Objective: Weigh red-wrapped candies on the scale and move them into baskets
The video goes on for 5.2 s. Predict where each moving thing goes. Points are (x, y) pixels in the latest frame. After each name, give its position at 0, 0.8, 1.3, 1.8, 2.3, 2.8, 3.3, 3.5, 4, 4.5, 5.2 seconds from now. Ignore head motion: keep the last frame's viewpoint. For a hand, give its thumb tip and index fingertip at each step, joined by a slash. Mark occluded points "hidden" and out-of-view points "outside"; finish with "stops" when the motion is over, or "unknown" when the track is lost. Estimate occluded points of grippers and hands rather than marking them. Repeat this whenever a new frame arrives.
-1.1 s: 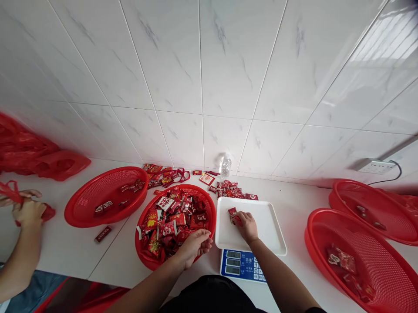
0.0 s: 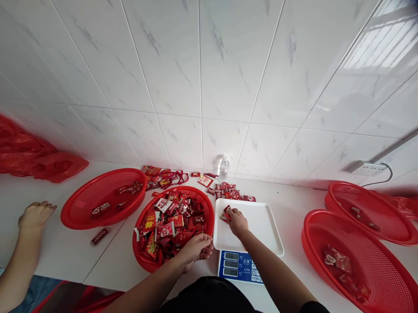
bunch of red-wrapped candies: (227, 214) (230, 227) (222, 228) (222, 232) (222, 238) (222, 233) (221, 232) (222, 232) (223, 232) (223, 239) (236, 241)
small orange-red candy: (249, 244) (249, 244) (249, 244) (249, 244) (249, 244) (248, 239) (246, 232) (231, 223) hidden hidden hidden
left hand: (213, 240)/(211, 242) (224, 216)/(231, 220) (217, 212)/(229, 218) (220, 215)/(232, 223) (220, 223)/(231, 225) (218, 219)/(229, 220) (217, 220)/(227, 220) (220, 219)/(229, 219) (222, 223)/(228, 228) (225, 224)/(235, 230) (229, 234)/(240, 247)
right hand: (228, 218)/(226, 214) (226, 224)/(223, 221) (226, 239)/(222, 220) (212, 238)/(210, 220) (245, 237)/(245, 225) (252, 244)/(246, 234) (243, 234)/(243, 233) (233, 232)/(234, 230) (219, 250)/(214, 238) (217, 251)/(222, 225) (233, 241)/(232, 233)

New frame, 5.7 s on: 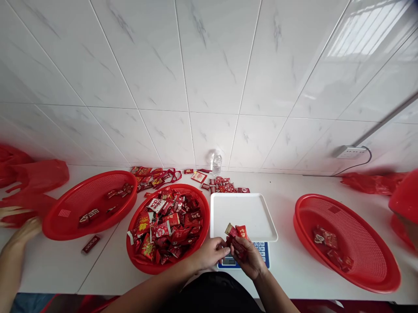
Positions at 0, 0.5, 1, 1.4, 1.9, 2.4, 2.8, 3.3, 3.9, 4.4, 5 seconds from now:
bunch of red-wrapped candies: (237, 243) (240, 240) (247, 243) (253, 242) (257, 251) (260, 248) (273, 224) (282, 221) (353, 220) (330, 228) (330, 228)
left hand: (230, 250)/(229, 252) (233, 244)/(229, 249) (249, 252)/(243, 255) (256, 251)/(250, 250) (210, 215)/(209, 214) (212, 216)/(207, 215) (212, 216)/(205, 214) (212, 215)/(204, 213) (212, 214)/(206, 213) (211, 215)/(207, 214) (196, 210)/(193, 199)
right hand: (237, 238)/(236, 230) (244, 239)/(242, 236) (255, 243)/(252, 240) (264, 242)/(260, 239) (273, 251)/(263, 241) (275, 245)/(266, 238) (284, 223)/(280, 221) (294, 220)/(291, 217) (369, 217)/(371, 212) (355, 228)/(351, 224) (301, 227)/(299, 222)

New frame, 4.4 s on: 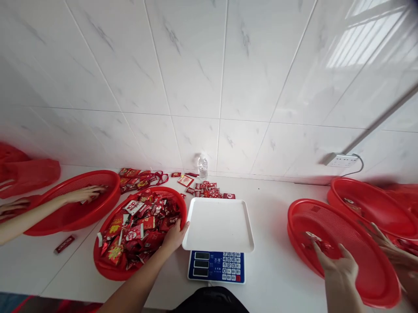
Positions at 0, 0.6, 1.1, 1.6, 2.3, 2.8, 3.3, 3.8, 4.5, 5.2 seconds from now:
bright red candy packet: hidden hidden hidden hidden (173, 225) (213, 229) stops
red and gold candy packet: hidden hidden hidden hidden (132, 244) (170, 231) (172, 220) stops
dark red candy packet: hidden hidden hidden hidden (130, 241) (169, 223) (178, 217) stops
bunch of red candy packets: hidden hidden hidden hidden hidden hidden hidden hidden (150, 250) (182, 243)
left hand: (187, 221)/(184, 220) (175, 215)/(174, 204) (181, 223)/(178, 218) (174, 237)/(178, 220) (176, 236)/(184, 227) (199, 225)/(202, 220) (173, 221)/(176, 215) (172, 236)/(173, 235) (184, 249)/(189, 243) (169, 242)/(173, 240)
right hand: (335, 245)/(333, 240) (272, 241)/(273, 234) (233, 244)/(236, 237) (214, 243)/(218, 237) (191, 243)/(190, 241) (219, 231)/(220, 233) (218, 233)/(238, 227) (193, 243)/(198, 221) (190, 251)/(192, 246) (204, 256)/(205, 244)

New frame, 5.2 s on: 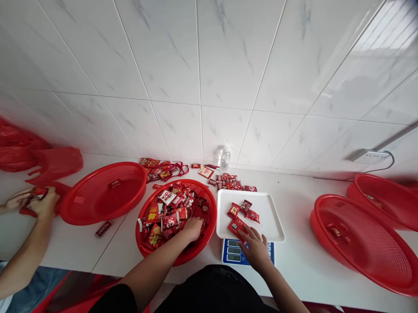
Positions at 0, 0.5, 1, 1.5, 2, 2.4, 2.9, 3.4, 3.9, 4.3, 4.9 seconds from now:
red and gold candy packet: (234, 210) (234, 210) (234, 210) (234, 210) (234, 210) (234, 210) (234, 210) (234, 210) (234, 210) (228, 206) (244, 217)
dark red candy packet: (246, 207) (246, 207) (246, 207) (246, 207) (246, 207) (246, 207) (246, 207) (246, 207) (246, 207) (240, 199) (248, 208)
bunch of red candy packets: (238, 229) (240, 223) (240, 223) (240, 223) (240, 223) (240, 223) (240, 223) (241, 222) (216, 232) (207, 234) (221, 226)
left hand: (202, 228)/(204, 226) (202, 223)/(199, 220) (210, 225)/(208, 222) (202, 210)/(201, 211) (228, 228)/(228, 227) (216, 236)/(219, 219) (215, 239)/(218, 220) (228, 235)/(228, 217) (218, 214)/(222, 216) (208, 215)/(215, 219) (223, 211)/(225, 212)
right hand: (241, 241)/(238, 230) (242, 241)/(239, 231) (241, 244)/(238, 235) (240, 243)/(236, 234) (237, 226)/(236, 221) (243, 225)/(250, 210) (236, 223)/(239, 206) (242, 223)/(242, 214) (226, 218)/(228, 204) (226, 210)/(227, 198) (244, 202)/(243, 203)

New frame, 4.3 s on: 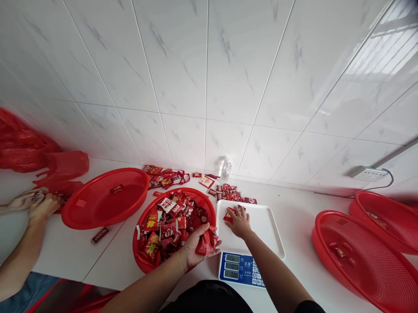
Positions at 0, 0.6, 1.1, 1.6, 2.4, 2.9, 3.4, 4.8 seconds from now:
red and gold candy packet: (229, 216) (243, 226) (236, 223) hidden hidden hidden hidden hidden
dark red candy packet: (241, 210) (248, 218) hidden hidden hidden hidden hidden hidden
bunch of red candy packets: (207, 242) (221, 235) (230, 231) (217, 235) (116, 197) (116, 204) stops
left hand: (209, 225)/(215, 229) (223, 221)/(225, 223) (232, 214)/(238, 212) (216, 222)/(222, 223) (104, 196)/(114, 193) (178, 207)/(179, 207) (206, 240)/(208, 232) (215, 247)/(217, 237)
right hand: (227, 221)/(228, 209) (245, 214)/(244, 214) (242, 217)/(237, 215) (236, 221)/(229, 215) (251, 239)/(243, 235) (249, 238)/(241, 235) (252, 242)/(243, 239) (235, 246)/(229, 243)

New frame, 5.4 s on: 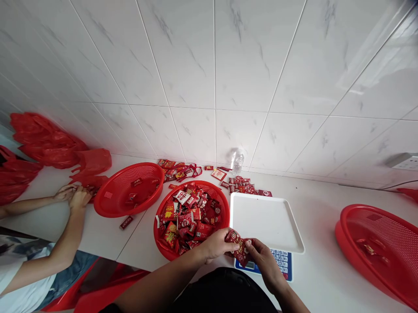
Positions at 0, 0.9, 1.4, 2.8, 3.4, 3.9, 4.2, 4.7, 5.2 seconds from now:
dark red patterned candy packet: (243, 250) (243, 250) (242, 250) (247, 244) (249, 217) stops
dark red patterned candy packet: (233, 239) (232, 243) (232, 242) (233, 242) (234, 244) (238, 239) (249, 236) (246, 230) (246, 230)
left hand: (241, 248)/(240, 241) (239, 241)/(240, 236) (239, 240)/(239, 236) (236, 235)/(238, 236) (236, 238)/(236, 236) (233, 232)/(234, 233) (227, 226)/(228, 228) (218, 222)/(218, 212) (219, 218)/(215, 201)
right hand: (248, 240)/(240, 242) (248, 240)/(243, 247) (248, 240)/(242, 246) (255, 236)/(248, 239) (256, 232)/(250, 230) (243, 242)/(241, 248) (254, 237)/(253, 245) (255, 235)/(258, 230) (250, 237)/(250, 233)

